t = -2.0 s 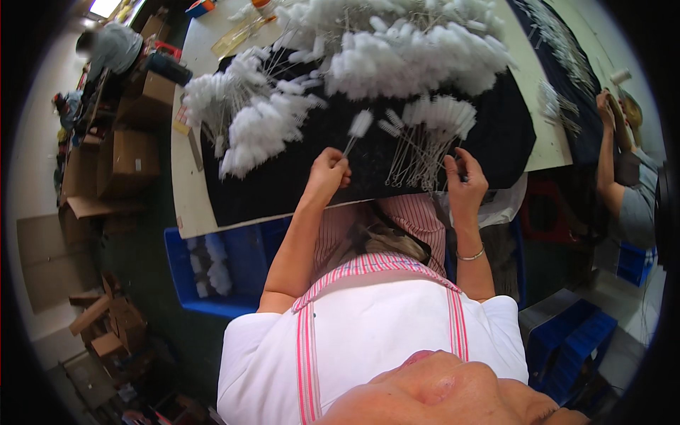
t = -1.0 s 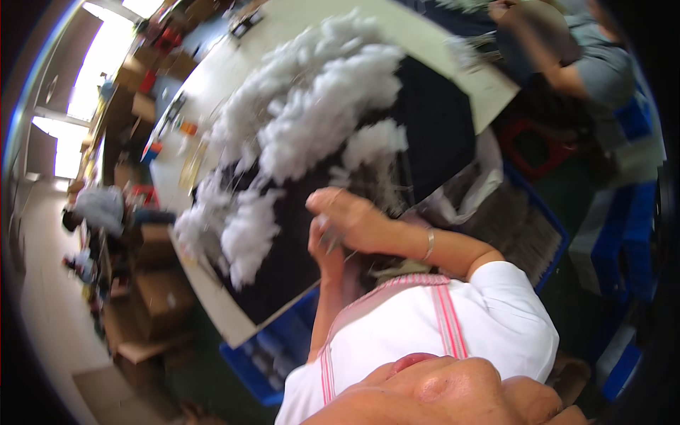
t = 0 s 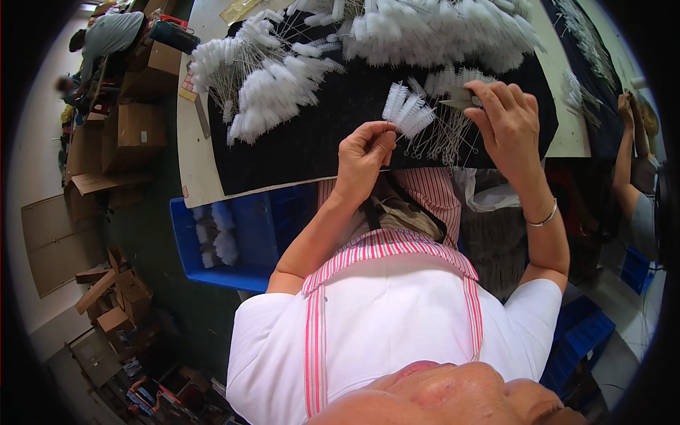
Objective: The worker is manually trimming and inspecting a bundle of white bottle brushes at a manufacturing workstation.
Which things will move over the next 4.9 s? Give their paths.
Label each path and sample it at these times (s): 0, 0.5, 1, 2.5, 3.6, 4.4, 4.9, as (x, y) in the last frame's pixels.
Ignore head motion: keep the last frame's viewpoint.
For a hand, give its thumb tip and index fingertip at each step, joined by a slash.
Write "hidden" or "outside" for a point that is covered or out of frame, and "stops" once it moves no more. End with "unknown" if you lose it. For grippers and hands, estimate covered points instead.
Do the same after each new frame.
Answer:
small metal thread snips: (460, 101) (440, 104) (439, 107) (443, 112) (446, 108) (455, 96) (437, 99)
small bunch of white bottle brushes: (406, 113) (408, 122) (408, 125) (411, 128) (407, 128) (393, 108) (392, 115)
left hand: (392, 134)/(394, 128) (388, 143)/(390, 137) (387, 145)/(389, 139) (388, 144)/(388, 137) (389, 146)/(389, 141) (386, 138)/(388, 130) (383, 142)/(388, 140)
right hand: (467, 109)/(473, 85) (453, 108)/(455, 87) (453, 111)/(455, 93) (453, 115)/(463, 103) (459, 112)/(462, 95) (458, 104)/(463, 82) (451, 106)/(451, 83)

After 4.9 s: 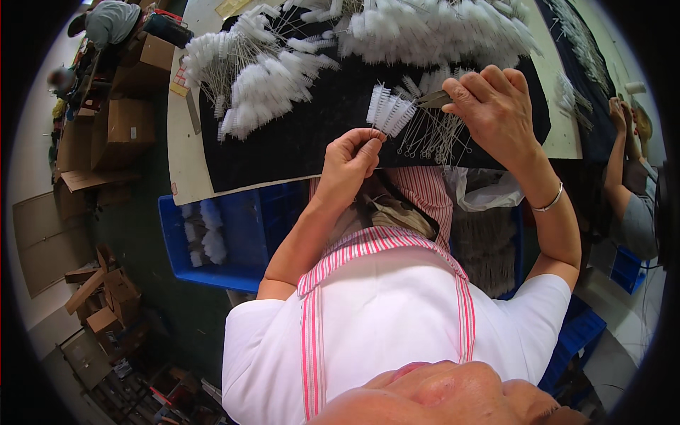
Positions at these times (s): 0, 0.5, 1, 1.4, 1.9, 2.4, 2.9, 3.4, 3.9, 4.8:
small metal thread snips: (436, 99) (440, 101) (437, 105) (432, 99) (430, 105) (432, 106) (431, 109) (430, 102) (427, 120) (433, 114)
small bunch of white bottle brushes: (389, 114) (392, 120) (397, 123) (404, 134) (406, 136) (404, 136) (405, 137) (369, 85) (373, 84) (341, 65)
left hand: (379, 140)/(383, 139) (380, 146)/(386, 144) (381, 145)/(388, 146) (381, 152)/(386, 148) (381, 153)/(385, 148) (380, 153)/(385, 148) (381, 154)/(387, 152) (378, 115)/(374, 111) (392, 109)/(384, 107) (384, 84)/(387, 72)
right hand: (449, 106)/(451, 84) (452, 107)/(451, 83) (449, 109)/(451, 91) (443, 103)/(451, 87) (439, 109)/(448, 94) (442, 107)/(453, 97) (441, 110)/(449, 97) (432, 100)/(427, 89) (408, 114)/(405, 111) (415, 126)/(415, 130)

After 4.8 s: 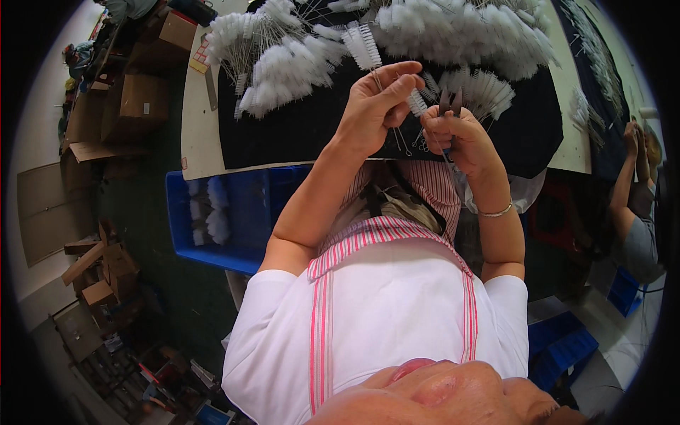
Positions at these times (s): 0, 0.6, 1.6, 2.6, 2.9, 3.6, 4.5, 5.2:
small metal thread snips: (449, 108) (420, 104) (419, 108) (455, 147) (472, 151) (500, 136) (467, 149) (501, 153)
small bunch of white bottle brushes: (364, 53) (322, 69) (330, 71) (422, 80) (444, 96) (436, 88) (435, 85) (449, 89)
left hand: (405, 74)/(408, 64) (382, 70)/(379, 72) (387, 93)/(379, 76) (446, 107)/(443, 96) (466, 124)/(462, 124) (452, 111)/(449, 110) (446, 108)/(428, 95) (272, 39)/(263, 37)
right hand: (431, 118)/(431, 123) (424, 113)/(436, 101) (425, 113)/(431, 110) (445, 142)/(444, 139) (462, 139)/(462, 136) (484, 127)/(478, 123) (465, 143)/(467, 139) (486, 145)/(485, 142)

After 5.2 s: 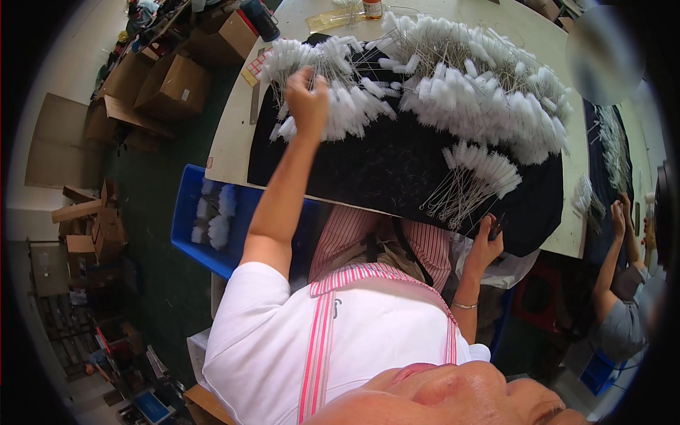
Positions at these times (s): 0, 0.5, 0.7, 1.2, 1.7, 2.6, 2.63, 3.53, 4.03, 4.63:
small metal thread snips: (496, 226) (403, 152) (339, 96) (331, 84) (330, 104) (328, 152) (328, 155) (423, 181) (427, 205) (419, 182)
large bunch of white bottle brushes: (335, 108) (335, 108) (335, 108) (310, 114) (312, 122) (380, 192) (385, 195) (405, 159) (410, 179) (387, 163)
left hand: (323, 79)/(315, 74) (329, 77)/(325, 75) (323, 74)/(321, 71) (302, 85)/(298, 77) (280, 88)/(289, 88) (382, 168)/(383, 141) (384, 171)/(383, 142) (426, 244)/(430, 241) (400, 219)/(402, 195) (385, 197)/(383, 194)
right hand: (485, 217)/(484, 215) (393, 148)/(398, 141) (334, 105)/(341, 92) (326, 90)/(320, 87) (328, 102)/(326, 103) (334, 161)/(344, 144) (332, 165)/(343, 148) (407, 193)/(404, 196) (394, 199)/(406, 174) (391, 184)/(390, 178)

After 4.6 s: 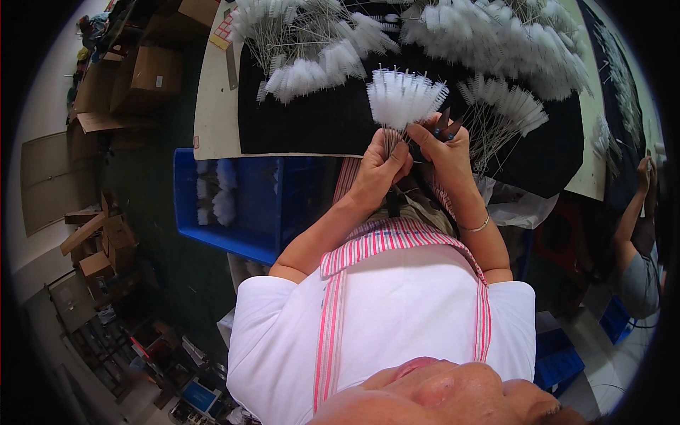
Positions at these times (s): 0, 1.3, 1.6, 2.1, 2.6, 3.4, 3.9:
small metal thread snips: (446, 126) (457, 100) (458, 100) (443, 129) (471, 116) (436, 118) (436, 124)
large bunch of white bottle brushes: (403, 104) (388, 120) (389, 118) (386, 106) (352, 96) (359, 92) (368, 95)
single white bottle brush: hidden (429, 116) (430, 115) (434, 106) (460, 97) stops
left hand: (408, 146)/(403, 142) (384, 151)/(380, 144) (384, 149)/(381, 144) (403, 146)/(401, 146) (373, 125)/(380, 122) (398, 134)/(396, 132) (410, 134)/(406, 133)
right hand: (413, 130)/(412, 123) (467, 106)/(479, 94) (467, 105)/(479, 95) (425, 125)/(423, 127) (456, 111)/(456, 116) (410, 120)/(406, 117) (413, 122)/(407, 118)

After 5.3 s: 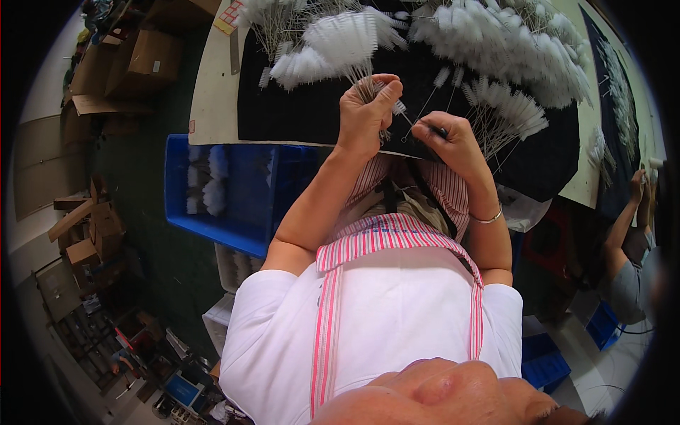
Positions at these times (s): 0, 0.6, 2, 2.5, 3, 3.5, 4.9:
small metal thread snips: (433, 130) (413, 109) (450, 120) (446, 114) (461, 113) (442, 122) (423, 103)
large bunch of white bottle brushes: (344, 48) (317, 58) (387, 81) (389, 73) (373, 81) (340, 69) (331, 46)
single white bottle brush: hidden hidden hidden hidden (401, 73) (411, 85) (393, 96)
left hand: (392, 80)/(394, 78) (381, 78)/(382, 79) (399, 118)/(397, 118) (403, 112)/(404, 113) (395, 116)/(393, 118) (375, 103)/(370, 103) (378, 74)/(386, 76)
right hand: (411, 137)/(414, 133) (418, 115)/(427, 111) (422, 116)/(420, 112) (418, 112)/(411, 113) (443, 105)/(445, 103) (427, 115)/(432, 111) (426, 110)/(438, 98)

